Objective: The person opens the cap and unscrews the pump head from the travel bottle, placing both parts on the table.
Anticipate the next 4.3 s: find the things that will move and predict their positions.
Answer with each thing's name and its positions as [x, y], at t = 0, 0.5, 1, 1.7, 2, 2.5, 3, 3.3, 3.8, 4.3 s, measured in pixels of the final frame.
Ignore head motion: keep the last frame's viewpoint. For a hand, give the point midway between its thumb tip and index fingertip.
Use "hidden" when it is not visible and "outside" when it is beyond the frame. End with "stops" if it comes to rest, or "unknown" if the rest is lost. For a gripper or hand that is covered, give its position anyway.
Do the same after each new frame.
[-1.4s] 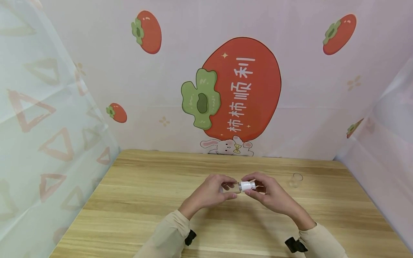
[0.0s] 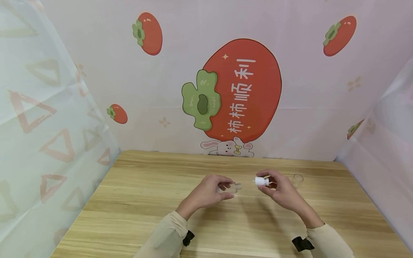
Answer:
white pump head: [262, 181] [268, 182] [271, 183] stops
right hand: [255, 183] [261, 183] [266, 184] [267, 184] [269, 184] [269, 184] [269, 184] [269, 184] [269, 183] [269, 181]

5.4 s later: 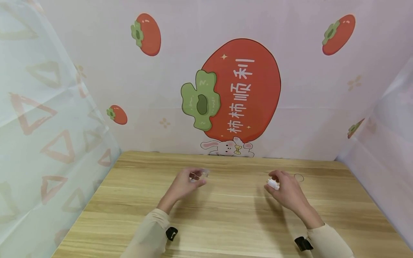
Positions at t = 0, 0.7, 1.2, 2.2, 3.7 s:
clear travel bottle body: [198, 176] [184, 176] [176, 175] [167, 175] [168, 176]
left hand: [202, 177] [185, 172] [175, 171] [165, 172] [166, 173]

